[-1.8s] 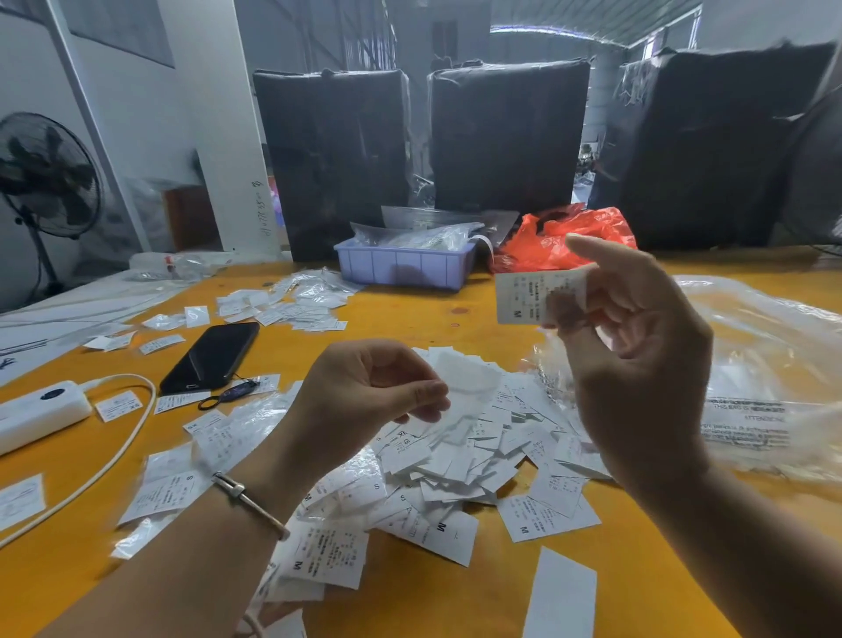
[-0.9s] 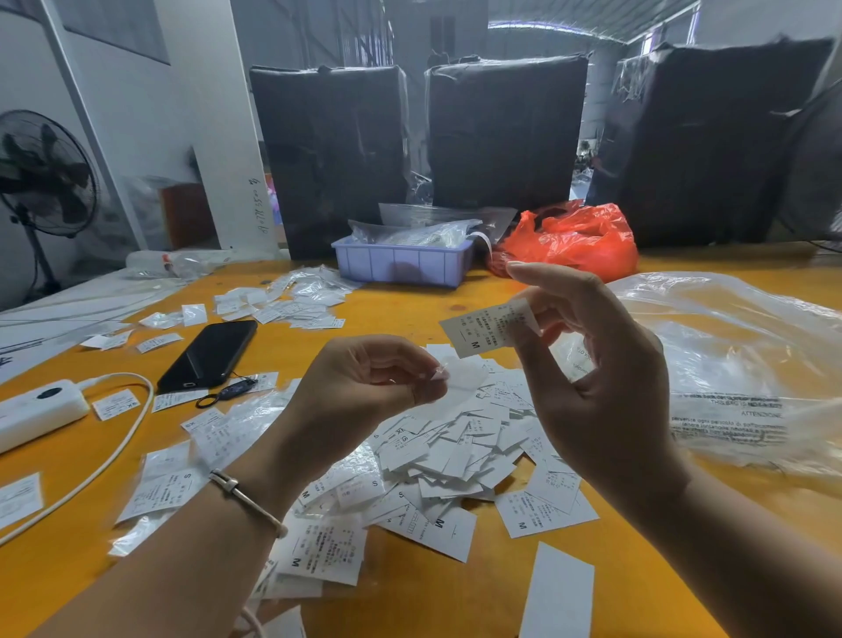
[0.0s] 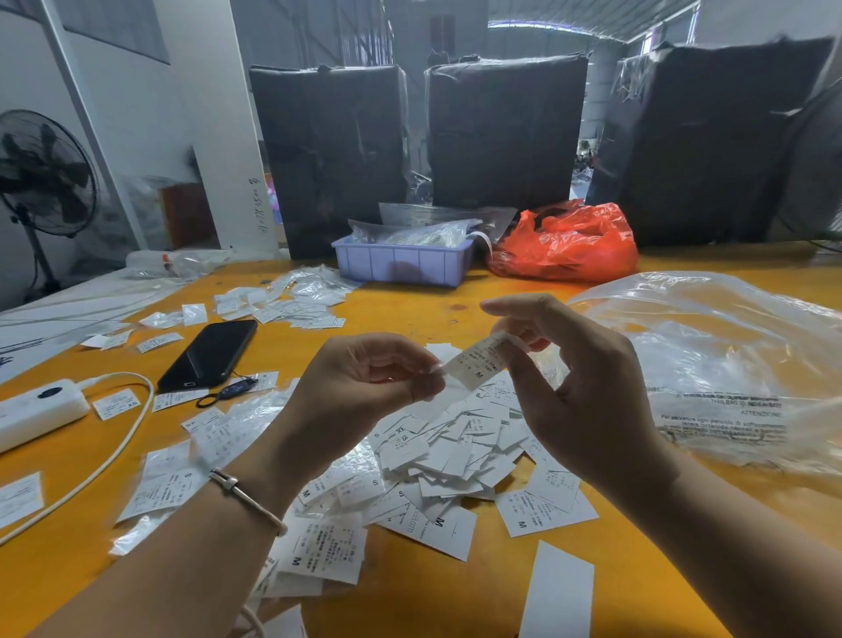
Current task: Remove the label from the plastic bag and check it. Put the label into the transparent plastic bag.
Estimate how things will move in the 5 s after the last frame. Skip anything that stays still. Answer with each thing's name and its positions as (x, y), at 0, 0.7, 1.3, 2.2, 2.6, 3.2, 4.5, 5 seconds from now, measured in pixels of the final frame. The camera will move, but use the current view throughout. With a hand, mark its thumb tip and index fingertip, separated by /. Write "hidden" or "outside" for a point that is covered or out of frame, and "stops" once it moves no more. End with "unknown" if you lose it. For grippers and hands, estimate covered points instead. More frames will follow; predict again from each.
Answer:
white paper label marked M: (479, 362) (441, 392) (434, 400) hidden hidden hidden hidden hidden
small transparent plastic bag: hidden hidden hidden hidden hidden (501, 345) (384, 340) (388, 342)
left hand: (445, 388)/(447, 373) (448, 387)/(449, 374) (444, 374)/(448, 360) (327, 395)/(321, 409) (372, 372)/(371, 385) (421, 369)/(420, 369) (385, 342)/(375, 354) (388, 344)/(379, 357)
right hand: (505, 336)/(484, 303) (466, 375)/(449, 367) (464, 382)/(459, 373) (647, 363)/(645, 374) (642, 346)/(629, 362) (514, 351)/(509, 357) (435, 426)/(419, 387) (446, 412)/(444, 375)

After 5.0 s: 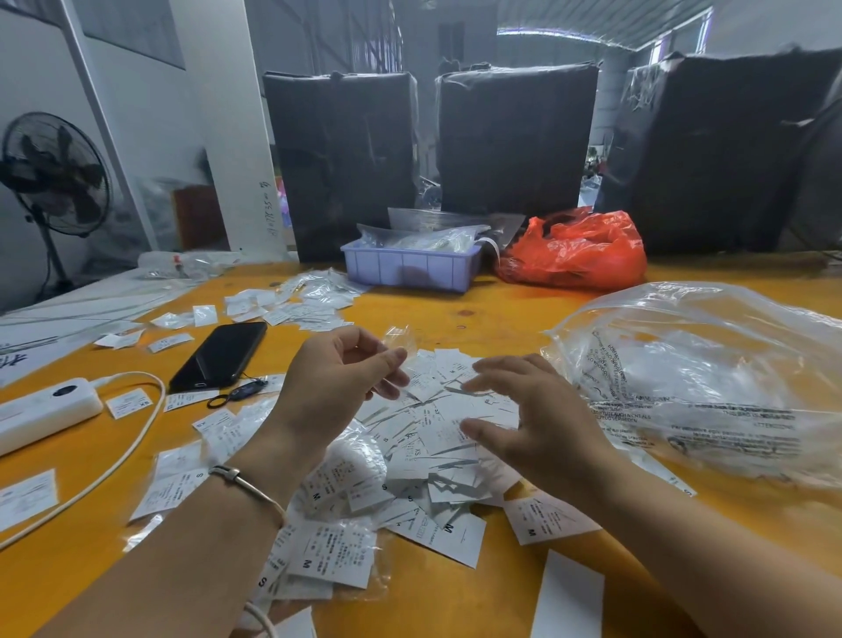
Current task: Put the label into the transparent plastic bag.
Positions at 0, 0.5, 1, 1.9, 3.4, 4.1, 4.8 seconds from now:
white paper label marked XL: hidden (465, 434) (464, 443) (509, 345) (484, 394) (497, 339) (491, 382)
small transparent plastic bag: (399, 347) (422, 368) (425, 371) (443, 388) (466, 404) (467, 419) (462, 421)
left hand: (399, 349)/(390, 362) (410, 373)/(406, 371) (410, 375)/(413, 379) (445, 388)/(447, 374) (463, 406)/(461, 403) (462, 405)/(454, 401) (466, 414)/(458, 411)
right hand: (456, 418)/(454, 381) (444, 442)/(437, 394) (448, 450)/(462, 424) (505, 340)/(521, 334) (470, 379)/(465, 387) (504, 331)/(516, 291) (508, 368)/(491, 368)

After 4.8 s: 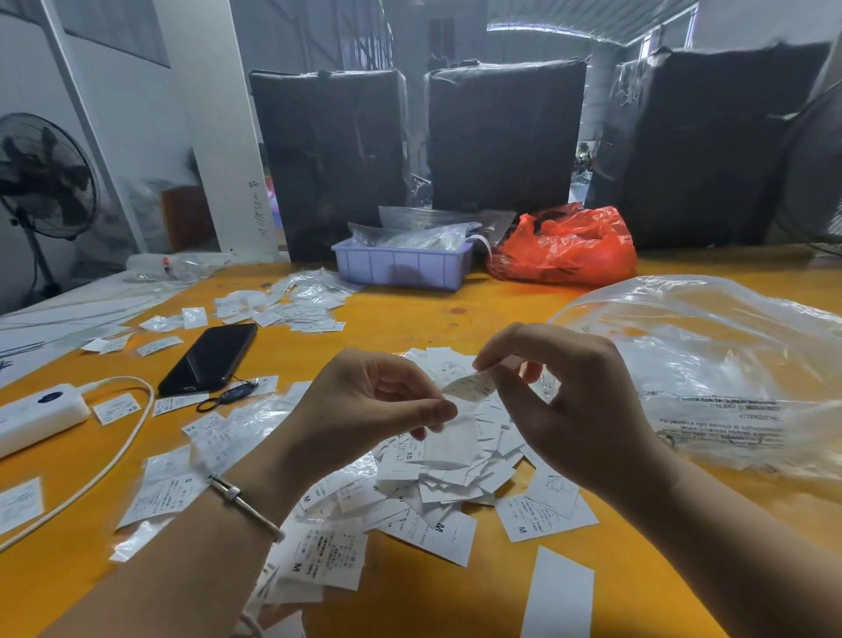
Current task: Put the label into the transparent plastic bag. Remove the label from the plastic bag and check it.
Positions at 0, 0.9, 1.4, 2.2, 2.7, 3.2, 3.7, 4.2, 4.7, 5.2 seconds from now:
white paper label marked XL: (479, 381) (442, 401) (405, 414) (343, 522) stops
small transparent plastic bag: (450, 421) (439, 406) (404, 416) (343, 525) stops
small transparent plastic bag: hidden hidden hidden hidden hidden hidden hidden (568, 340) (478, 392) (458, 396)
left hand: (455, 414)/(447, 411) (449, 395)/(448, 395) (426, 379)/(428, 376) (404, 392)/(391, 415) (433, 410)/(437, 396) (414, 403)/(423, 397) (418, 411)/(427, 406) (427, 408)/(431, 404) (441, 411)/(446, 405) (445, 394)/(452, 384)
right hand: (496, 367)/(479, 367) (474, 374)/(459, 367) (461, 433)/(454, 397) (460, 424)/(446, 426) (520, 365)/(482, 361) (642, 375)/(635, 378) (640, 356)/(624, 358) (573, 319)/(570, 308) (483, 366)/(478, 363) (448, 389)/(455, 380)

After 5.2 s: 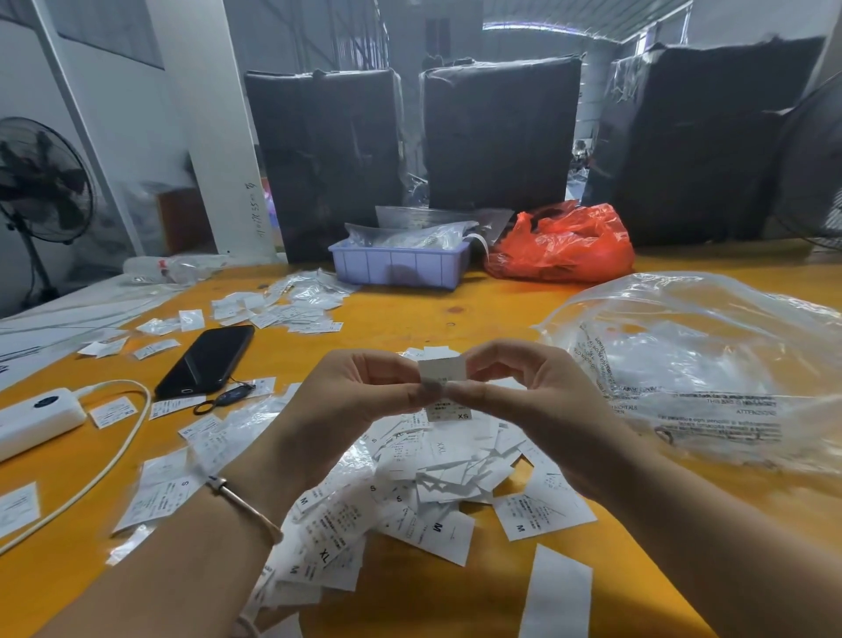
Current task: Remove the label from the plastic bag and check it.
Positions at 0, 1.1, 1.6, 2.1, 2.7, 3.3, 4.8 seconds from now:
white paper label marked XS: (445, 388) (465, 383) (463, 385) (475, 378) (468, 393) (516, 307) (500, 324)
small transparent plastic bag: (454, 395) (446, 392) (442, 395) (440, 383) (442, 406) (451, 401) (450, 408)
left hand: (441, 392)/(448, 383) (445, 392)/(449, 372) (449, 396)/(434, 401) (433, 412)/(433, 422) (450, 405)/(433, 416) (452, 403)/(440, 404) (454, 402)/(444, 406)
right hand: (444, 387)/(451, 378) (458, 383)/(458, 393) (449, 393)/(451, 398) (467, 364)/(460, 383) (455, 384)/(452, 399) (509, 332)/(520, 261) (506, 326)/(514, 280)

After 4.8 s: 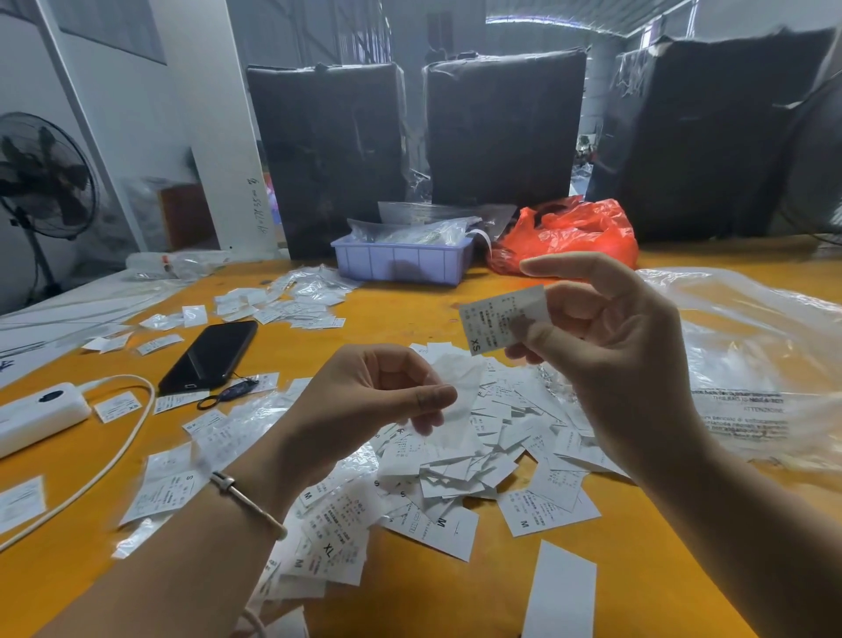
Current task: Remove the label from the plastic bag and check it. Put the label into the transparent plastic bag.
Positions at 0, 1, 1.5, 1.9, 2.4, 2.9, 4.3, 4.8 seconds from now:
white paper label marked XS: (505, 320) (460, 382) (441, 410) (427, 419) (373, 416) hidden hidden hidden
small transparent plastic bag: (454, 404) (445, 415) (438, 416) (426, 422) (371, 418) hidden hidden hidden
small transparent plastic bag: hidden hidden hidden hidden hidden hidden (574, 351) (469, 400)
left hand: (458, 398)/(448, 402) (454, 400)/(453, 399) (454, 396)/(450, 397) (455, 393)/(454, 386) (390, 377)/(400, 381) (326, 400)/(341, 418) (434, 466)/(414, 440) (452, 466)/(445, 435)
right hand: (511, 322)/(519, 275) (474, 365)/(464, 318) (468, 356)/(459, 356) (453, 387)/(459, 376) (541, 345)/(559, 376) (645, 378)/(655, 374) (577, 339)/(575, 344) (475, 422)/(467, 400)

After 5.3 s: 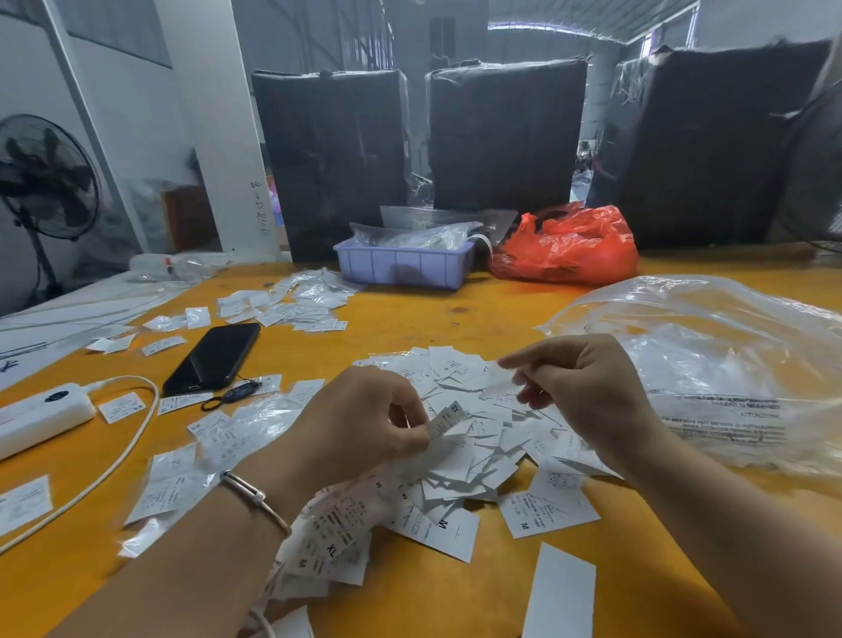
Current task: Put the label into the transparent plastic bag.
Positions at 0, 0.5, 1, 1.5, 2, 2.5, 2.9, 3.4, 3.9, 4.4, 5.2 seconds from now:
white paper label marked XL: (441, 424) (436, 403) (459, 409) (474, 419) (528, 343) (485, 383) (476, 367) (476, 368) (478, 355) (481, 352) (474, 355)
small transparent plastic bag: (503, 381) (495, 397) (485, 417) (452, 403) (445, 376) (454, 406) (456, 399) (454, 404) (464, 401) (462, 392) (462, 401)
left hand: (429, 431)/(426, 438) (436, 406)/(427, 409) (479, 411)/(469, 389) (452, 415)/(467, 406) (438, 376)/(440, 378) (444, 387)/(461, 382) (454, 390)/(450, 389) (452, 390)/(456, 380) (455, 393)/(454, 387) (464, 381)/(457, 379) (457, 384)/(462, 396)
right hand: (539, 365)/(504, 358) (504, 370)/(495, 382) (478, 407)/(476, 412) (473, 396)/(469, 403) (548, 338)/(522, 323) (468, 388)/(458, 398) (469, 393)/(473, 392) (473, 373)/(466, 385) (474, 380)/(477, 377) (482, 367)/(475, 369) (477, 356)/(469, 379)

